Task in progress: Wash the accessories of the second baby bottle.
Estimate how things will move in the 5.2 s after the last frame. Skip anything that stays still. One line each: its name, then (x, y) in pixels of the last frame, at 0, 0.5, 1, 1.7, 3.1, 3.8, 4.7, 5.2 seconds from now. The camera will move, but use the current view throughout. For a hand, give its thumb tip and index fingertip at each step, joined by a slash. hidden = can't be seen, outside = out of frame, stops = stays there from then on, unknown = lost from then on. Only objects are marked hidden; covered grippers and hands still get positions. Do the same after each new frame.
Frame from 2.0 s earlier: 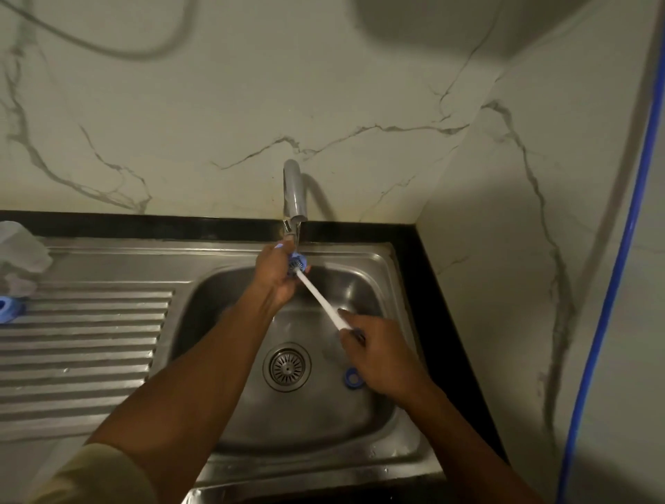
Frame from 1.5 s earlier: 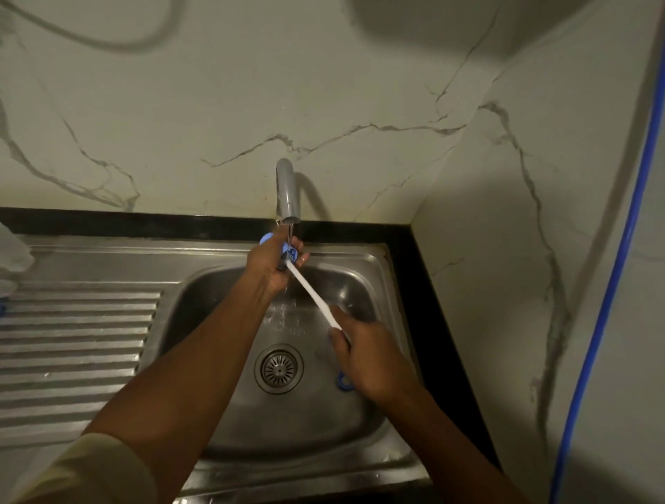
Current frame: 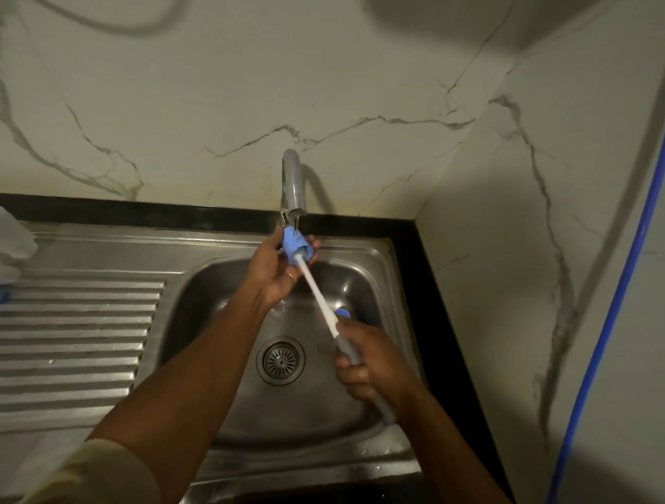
white and grey bottle brush: (335, 327) (331, 328) (331, 332) (331, 339) (325, 323) (321, 314) (323, 334) (317, 325)
light blue bottle cap: (295, 244) (280, 241) (284, 245) (278, 248) (293, 265) (296, 260) (280, 252) (282, 255)
left hand: (285, 227)/(302, 234) (290, 225)/(300, 229) (295, 230)/(302, 231) (278, 230)/(301, 239) (294, 239)/(307, 252) (298, 231)/(308, 242) (285, 231)/(292, 238) (285, 227)/(296, 237)
right hand: (337, 326)/(321, 327) (337, 321)/(317, 324) (335, 329)/(321, 328) (334, 334)/(321, 335) (324, 329)/(310, 327) (321, 315)/(308, 312) (321, 335)/(305, 330) (318, 326)/(301, 323)

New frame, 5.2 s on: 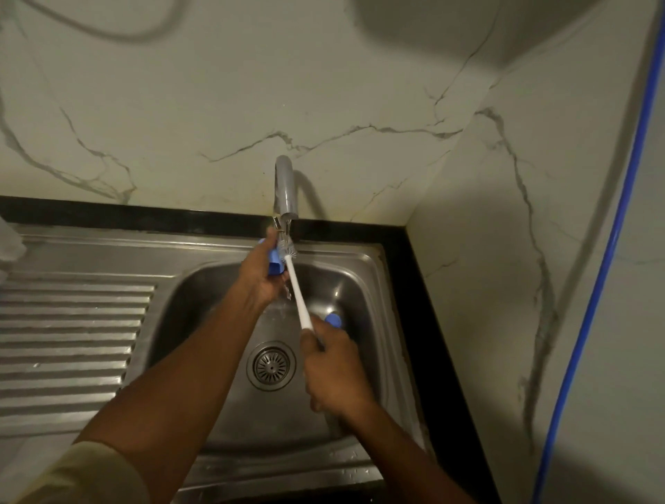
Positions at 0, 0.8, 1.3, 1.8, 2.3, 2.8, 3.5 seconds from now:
white and grey bottle brush: (306, 326) (316, 331) (308, 337) (410, 331) (445, 361) (446, 355) (412, 360)
light blue bottle cap: (274, 259) (279, 261) (273, 262) (289, 258) (289, 278) (282, 259) (287, 261)
left hand: (277, 231)/(288, 242) (283, 241)/(290, 247) (277, 232)/(289, 245) (280, 248)/(295, 250) (300, 269)/(301, 259) (278, 251)/(280, 245) (274, 246)/(279, 250)
right hand: (308, 328)/(292, 325) (316, 334)/(301, 335) (303, 342)/(290, 347) (406, 338)/(401, 336) (442, 375)/(445, 376) (436, 379)/(451, 360) (352, 365)/(361, 337)

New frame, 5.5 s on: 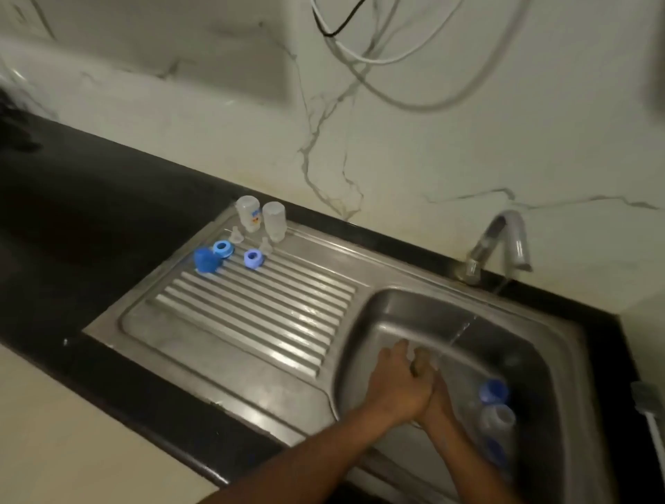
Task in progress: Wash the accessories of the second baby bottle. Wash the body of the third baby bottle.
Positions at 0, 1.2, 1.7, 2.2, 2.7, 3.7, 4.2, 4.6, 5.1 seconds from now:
white and grey bottle brush: (659, 447) (659, 447) (659, 447) (659, 447) (659, 447) (659, 447) (659, 447) outside (565, 427)
clear bottle nipple: hidden hidden hidden (463, 360) (439, 351) (453, 332) (467, 338) (481, 348) (465, 327)
left hand: (426, 349)/(408, 343) (226, 282)/(229, 281) (387, 360)/(392, 360) (444, 433)/(440, 420) (426, 402)/(426, 394) (459, 335)/(454, 318) (476, 340)/(476, 339) (483, 352)/(486, 349) (472, 313)/(488, 316)
right hand: (375, 366)/(399, 364) (233, 259)/(233, 263) (393, 358)/(394, 337) (460, 393)/(455, 390) (436, 357)/(440, 349) (464, 326)/(460, 339) (626, 417)/(618, 416) (662, 490)/(662, 495) (544, 416)/(521, 407)

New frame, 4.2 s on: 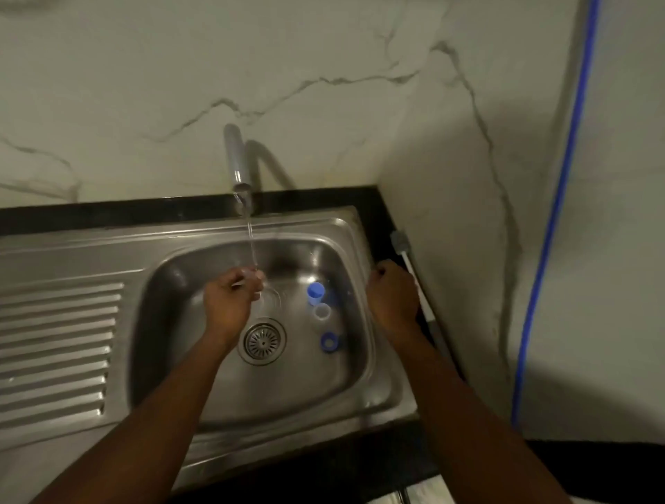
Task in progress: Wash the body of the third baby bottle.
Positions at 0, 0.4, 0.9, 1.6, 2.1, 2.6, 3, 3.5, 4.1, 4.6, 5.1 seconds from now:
white and grey bottle brush: (427, 311) (416, 305) (310, 332) (298, 316) (299, 317) (296, 317) (301, 313) (298, 318) (312, 320) (302, 322) (272, 321)
clear bottle nipple: (247, 277) (268, 278) (249, 264) (241, 251) (249, 247) (247, 248) hidden hidden hidden hidden (246, 239)
left hand: (257, 274)/(259, 272) (274, 278)/(273, 276) (250, 247)/(264, 243) (241, 230)/(256, 232) (252, 231)/(264, 229) (251, 232)/(263, 226) (245, 228)/(262, 225) (245, 229)/(259, 227) (256, 233)/(259, 230) (251, 229)/(256, 226) (243, 236)/(252, 233)
right hand: (382, 272)/(380, 272) (416, 307)/(419, 308) (305, 322)/(288, 325) (294, 309)/(278, 314) (299, 308)/(283, 314) (293, 311)/(283, 320) (298, 301)/(280, 308) (292, 306)/(278, 309) (303, 320)/(298, 315) (295, 314)/(294, 318) (265, 312)/(256, 324)

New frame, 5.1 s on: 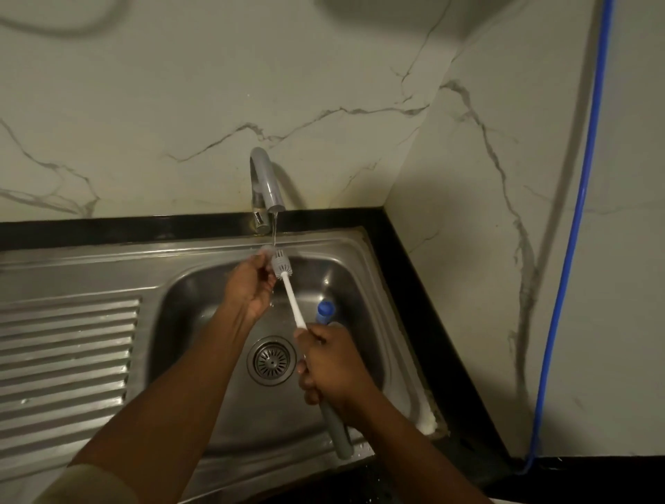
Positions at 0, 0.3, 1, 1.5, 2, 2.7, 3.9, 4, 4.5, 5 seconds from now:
white and grey bottle brush: (306, 339) (296, 337) (309, 332) (305, 320) (288, 328) (311, 326) (294, 343) (300, 319) (304, 337) (340, 330)
clear bottle nipple: (267, 258) (262, 256) (275, 260) (276, 266) (274, 265) (272, 262) (263, 262) (276, 274) (265, 269) (271, 255)
left hand: (265, 255)/(272, 252) (261, 245)/(266, 249) (274, 250)/(282, 249) (276, 249)/(284, 256) (248, 234)/(271, 247) (271, 255)/(276, 250) (262, 262)/(268, 258) (273, 264)/(280, 264) (277, 274)/(270, 256) (278, 258)/(278, 251)
right hand: (299, 330)/(290, 342) (290, 329)/(283, 345) (298, 327)/(295, 346) (300, 312)/(291, 327) (280, 322)/(274, 339) (304, 324)/(300, 340) (289, 332)/(277, 346) (294, 313)/(282, 325) (297, 332)/(292, 345) (333, 328)/(329, 342)

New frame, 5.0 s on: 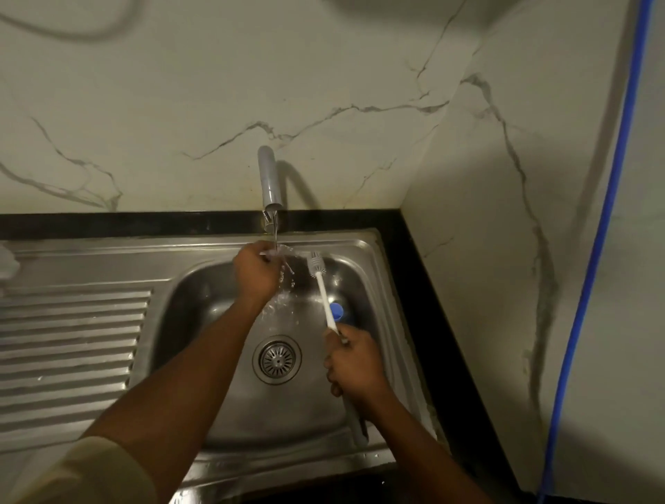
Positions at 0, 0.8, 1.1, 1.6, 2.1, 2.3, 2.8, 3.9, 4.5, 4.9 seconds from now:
white and grey bottle brush: (336, 335) (441, 338) (442, 335) (436, 331) (436, 331) (436, 331) (444, 347) (309, 346) (272, 348) (318, 326)
clear bottle nipple: (275, 254) (285, 278) (293, 280) (287, 279) (278, 304) hidden hidden hidden hidden hidden
clear baby bottle body: (339, 335) (339, 335) (339, 335) (339, 335) (339, 335) (339, 335) (337, 333) (262, 273) (267, 264) (276, 249)
left hand: (282, 257)/(283, 250) (288, 273)/(290, 272) (291, 276)/(294, 274) (288, 278)/(290, 277) (288, 317)/(278, 305) (291, 323)/(281, 312) (342, 342)/(339, 328) (263, 263)/(263, 256) (268, 237)/(272, 241) (267, 222)/(269, 229)
right hand: (329, 332)/(323, 346) (440, 357)/(448, 348) (438, 358)/(457, 332) (410, 369)/(436, 337) (403, 356)/(426, 325) (422, 360)/(446, 333) (454, 379)/(457, 364) (326, 356)/(304, 334) (292, 364)/(271, 340) (333, 313)/(338, 285)

